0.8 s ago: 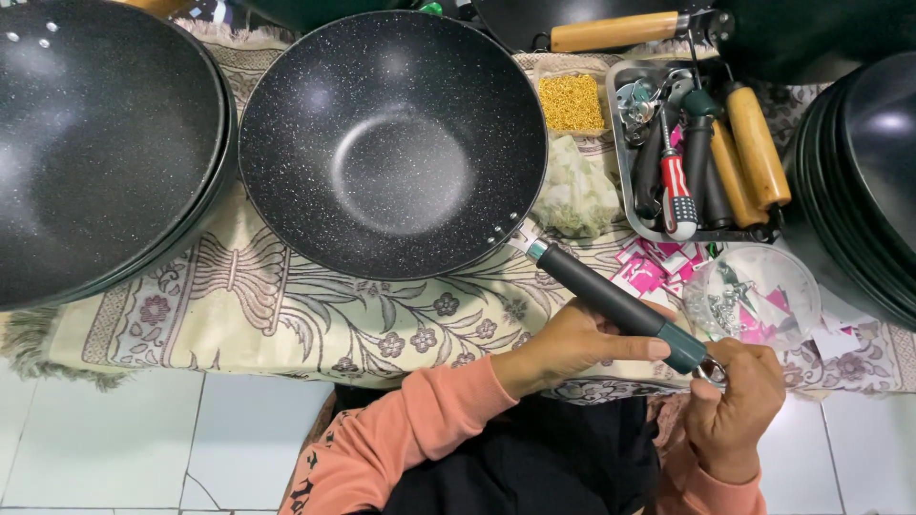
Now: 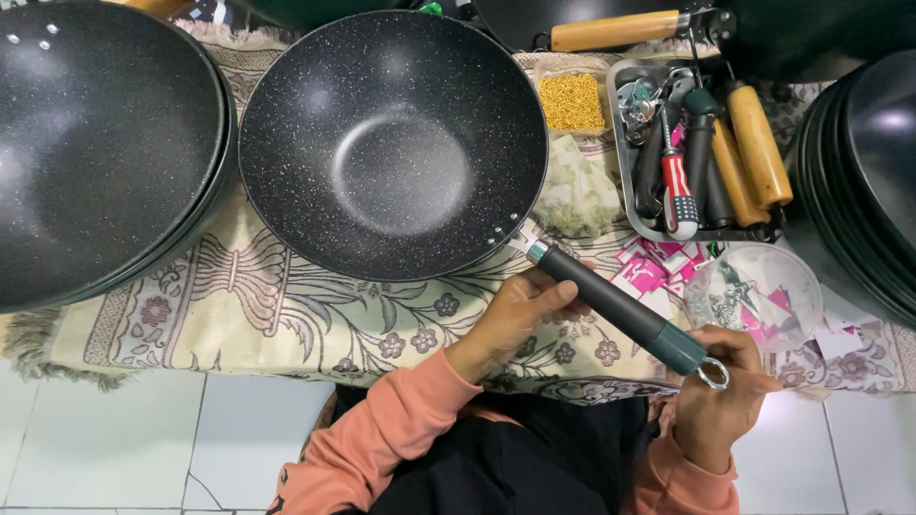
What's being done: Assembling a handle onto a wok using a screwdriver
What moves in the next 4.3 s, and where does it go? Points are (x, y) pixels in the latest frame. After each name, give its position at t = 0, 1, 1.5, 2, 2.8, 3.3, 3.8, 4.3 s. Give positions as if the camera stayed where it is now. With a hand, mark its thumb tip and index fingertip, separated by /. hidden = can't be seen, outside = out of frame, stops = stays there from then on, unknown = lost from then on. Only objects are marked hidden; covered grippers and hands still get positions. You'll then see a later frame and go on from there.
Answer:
left hand: (574, 289)/(587, 272) (546, 303)/(560, 294) (547, 303)/(560, 292) (569, 339)/(576, 294) (587, 201)/(585, 165) (575, 200)/(580, 160) (579, 204)/(577, 168) (581, 206)/(579, 172)
right hand: (777, 386)/(698, 342) (550, 222)/(539, 199) (567, 199)/(557, 181) (554, 211)/(556, 182) (570, 99)/(567, 100) (561, 102)/(562, 105) (567, 86)/(576, 86) (581, 65)/(585, 67)

